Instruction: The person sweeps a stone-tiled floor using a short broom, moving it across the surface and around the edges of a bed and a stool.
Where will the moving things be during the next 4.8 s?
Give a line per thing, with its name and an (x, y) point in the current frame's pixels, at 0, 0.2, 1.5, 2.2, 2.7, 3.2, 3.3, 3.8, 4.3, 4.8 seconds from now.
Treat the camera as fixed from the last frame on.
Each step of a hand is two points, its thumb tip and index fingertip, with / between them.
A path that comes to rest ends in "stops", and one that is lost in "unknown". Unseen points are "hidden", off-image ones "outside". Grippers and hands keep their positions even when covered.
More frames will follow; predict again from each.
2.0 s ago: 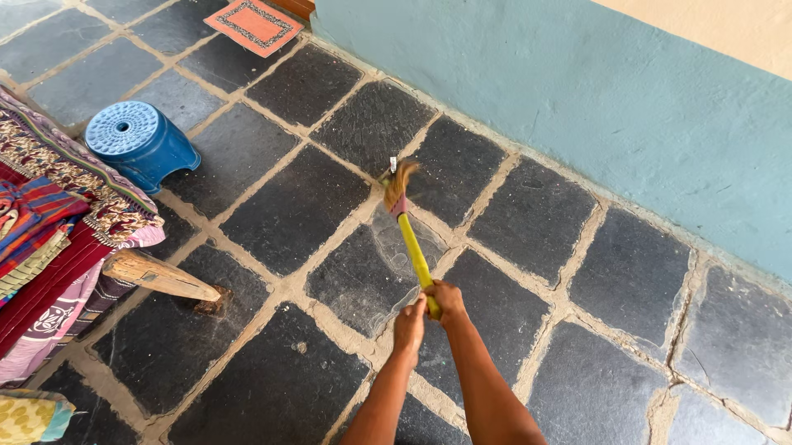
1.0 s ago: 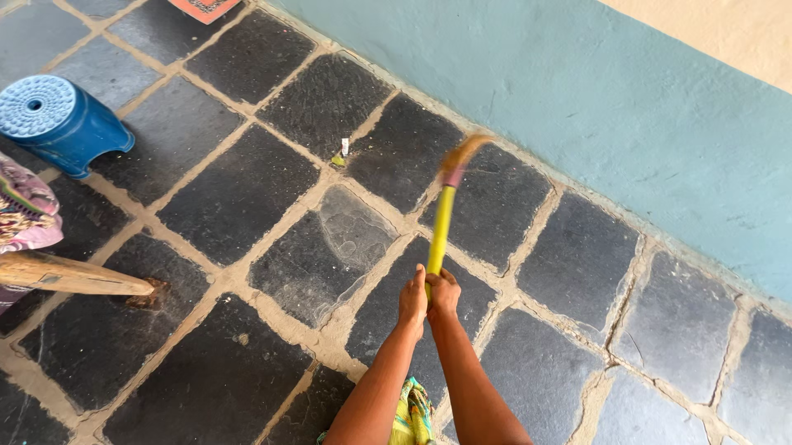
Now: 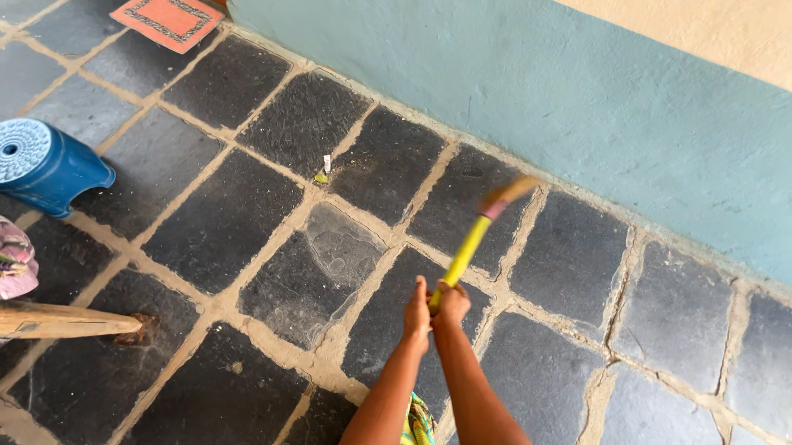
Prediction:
short broom with yellow handle: (475, 235) (504, 267) (569, 230) (512, 205) (517, 206) (503, 192) (513, 204) (464, 178) (515, 210) (472, 178)
left hand: (419, 279)/(436, 296) (448, 283)/(462, 302) (572, 286)/(567, 303) (532, 264)/(526, 292) (498, 243)/(497, 263) (490, 238)/(496, 265) (488, 240)/(494, 265) (483, 249)/(489, 275) (493, 250)/(489, 270) (489, 254)/(494, 280)
right hand: (442, 280)/(446, 280) (468, 286)/(468, 292) (560, 298)/(557, 293) (526, 283)/(525, 275) (494, 251)/(502, 257) (495, 276)/(511, 263) (490, 274)/(508, 266) (483, 273)/(497, 263) (491, 260)/(495, 268) (493, 275)/(504, 262)

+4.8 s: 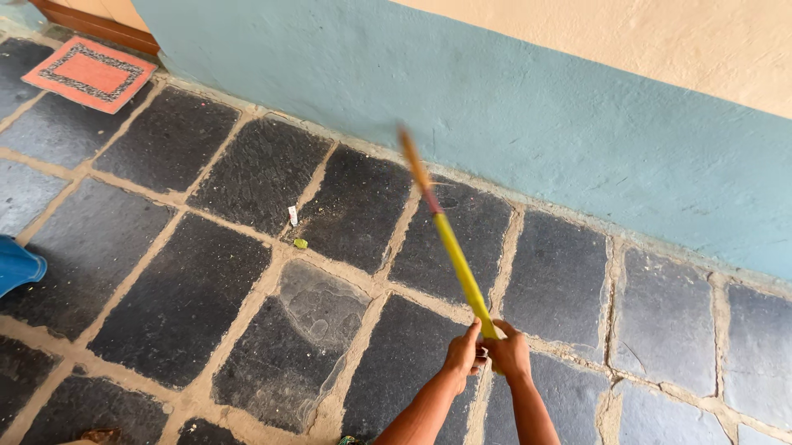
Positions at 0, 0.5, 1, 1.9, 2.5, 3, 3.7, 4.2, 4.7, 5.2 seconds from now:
short broom with yellow handle: (448, 236) (454, 262) (470, 273) (420, 312) (343, 294) (278, 256) (364, 248) (351, 214) (433, 232) (372, 203)
left hand: (478, 321)/(487, 346) (475, 327)/(471, 346) (476, 326)/(471, 344) (412, 343)/(393, 357) (363, 334)/(342, 346) (314, 307)/(313, 326) (370, 294)/(362, 314) (379, 253)/(378, 278) (401, 252)/(399, 280) (398, 252)/(401, 277)
right hand: (485, 340)/(493, 321) (468, 336)/(470, 336) (459, 339)/(458, 345) (398, 351)/(381, 354) (342, 345)/(325, 357) (317, 308)/(312, 315) (365, 293)/(358, 297) (385, 266)/(376, 272) (400, 254)/(386, 261) (391, 263)/(389, 265)

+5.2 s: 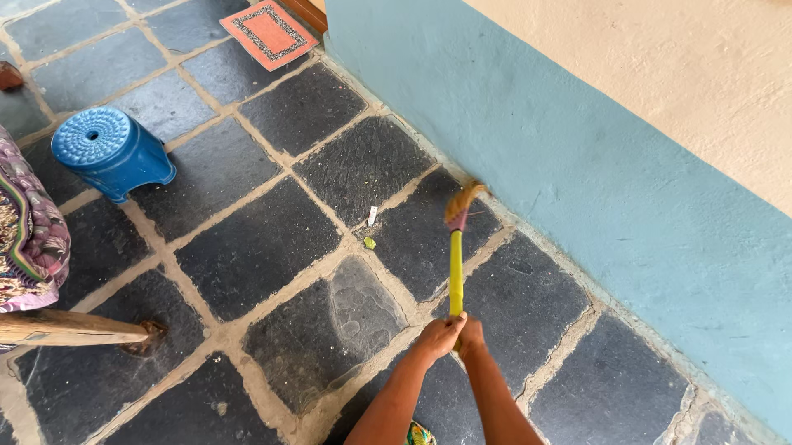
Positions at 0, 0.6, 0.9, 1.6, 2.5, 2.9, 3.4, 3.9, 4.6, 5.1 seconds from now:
short broom with yellow handle: (457, 253) (433, 246) (429, 251) (408, 250) (409, 272) (352, 258) (349, 240) (291, 281) (333, 279) (283, 217)
small white paper scrap: (372, 215) (372, 215) (372, 215) (372, 215) (372, 215) (372, 215) (372, 215) (372, 215) (372, 215) (346, 131)
small green leaf: (369, 242) (369, 242) (369, 242) (353, 271) (343, 302) stops
left hand: (464, 315)/(455, 338) (449, 307)/(445, 328) (445, 302)/(440, 325) (435, 305)/(428, 323) (391, 317)/(381, 332) (339, 290)/(342, 303) (308, 244)/(316, 260) (243, 274)/(242, 290) (269, 283)/(266, 312) (275, 277)/(280, 295)
right hand: (450, 317)/(447, 318) (437, 306)/(435, 307) (430, 303)/(429, 306) (422, 302)/(418, 306) (391, 310)/(383, 316) (355, 279)/(353, 278) (331, 238)/(328, 240) (258, 273)/(245, 279) (287, 287)/(279, 291) (292, 279)/(289, 281)

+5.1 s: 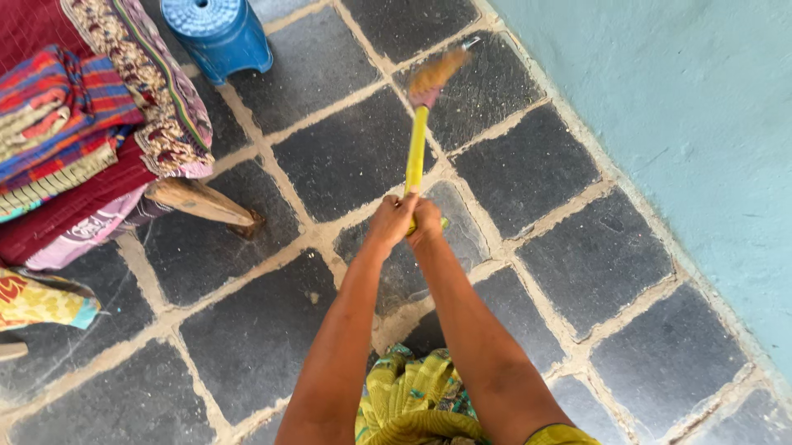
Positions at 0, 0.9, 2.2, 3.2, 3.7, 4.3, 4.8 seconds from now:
short broom with yellow handle: (420, 130) (394, 130) (438, 199) (480, 170) (552, 153) (529, 96) (575, 152)
small white paper scrap: (470, 42) (482, 11) stops
small green leaf: (444, 222) (430, 181) (352, 70) (352, 70) (352, 70) (352, 70) (453, 121)
left hand: (414, 192)/(404, 209) (389, 206)/(374, 221) (405, 212)/(387, 241) (470, 203)/(460, 220) (528, 175)/(514, 200) (546, 119)/(539, 147) (546, 152)/(532, 179)
right hand: (409, 195)/(403, 196) (385, 207)/(378, 207) (397, 216)/(393, 217) (458, 199)/(452, 201) (509, 186)/(507, 186) (528, 128)/(522, 132) (534, 169)/(523, 169)

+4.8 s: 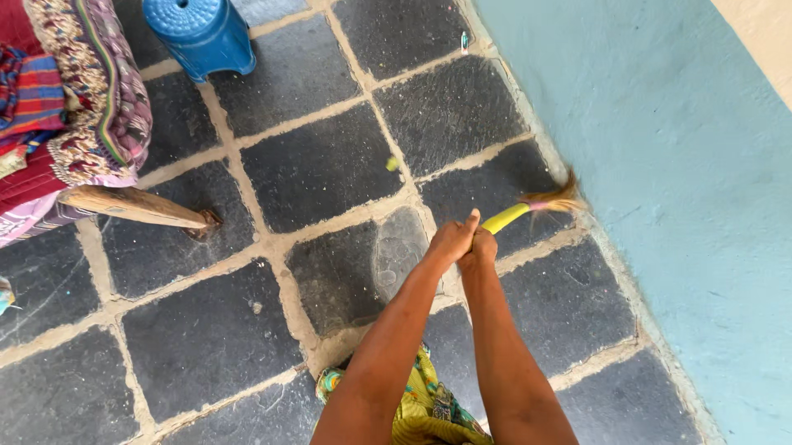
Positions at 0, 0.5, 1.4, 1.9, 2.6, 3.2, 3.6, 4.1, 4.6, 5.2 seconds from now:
short broom with yellow handle: (514, 213) (463, 153) (431, 167) (396, 164) (363, 178) (340, 195) (358, 175) (379, 177) (376, 204) (348, 253)
small green leaf: (392, 163) (627, 361) hidden hidden hidden hidden hidden hidden hidden hidden
left hand: (476, 212)/(465, 235) (463, 206)/(467, 229) (415, 201)/(430, 227) (378, 192)/(396, 219) (363, 204)/(380, 231) (321, 213)/(344, 241) (350, 213)/(375, 236) (395, 223)/(416, 239) (400, 258)/(416, 268) (406, 258)/(418, 274)
right hand: (475, 221)/(465, 220) (468, 213)/(462, 215) (425, 218)/(423, 222) (394, 211)/(392, 215) (376, 221)/(375, 226) (340, 229)/(340, 234) (372, 228)/(372, 231) (406, 226)/(404, 231) (401, 250)/(401, 257) (414, 264)/(412, 282)

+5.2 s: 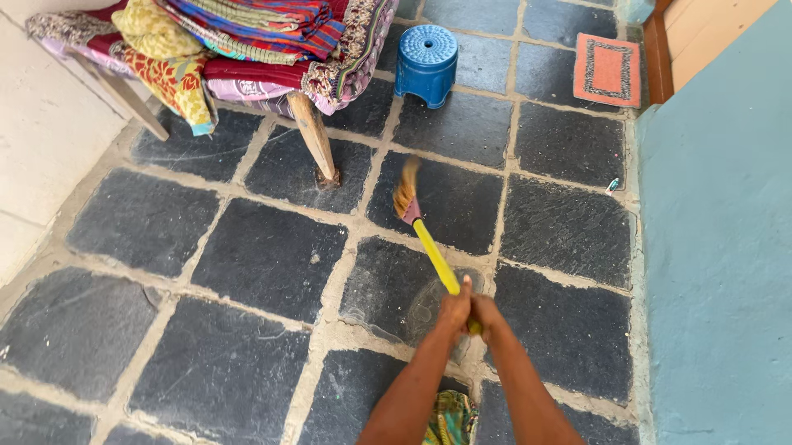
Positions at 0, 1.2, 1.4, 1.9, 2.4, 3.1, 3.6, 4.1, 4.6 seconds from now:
short broom with yellow handle: (429, 245) (531, 175) (521, 157) (446, 20) outside outside outside outside outside
left hand: (468, 277)/(466, 300) (372, 308)/(357, 296) (479, 210)/(480, 220) (497, 170)/(485, 152) (468, 140)/(468, 120) (470, 53)/(473, 46) (502, 2)/(509, 1) outside outside
right hand: (469, 290)/(457, 302) (552, 223)/(547, 219) (546, 225)/(547, 225) (483, 221)/(483, 195) (450, 190)/(455, 180) (455, 114)/(459, 107) (487, 67)/(490, 62) (505, 33)/(507, 25) (488, 19)/(496, 12)

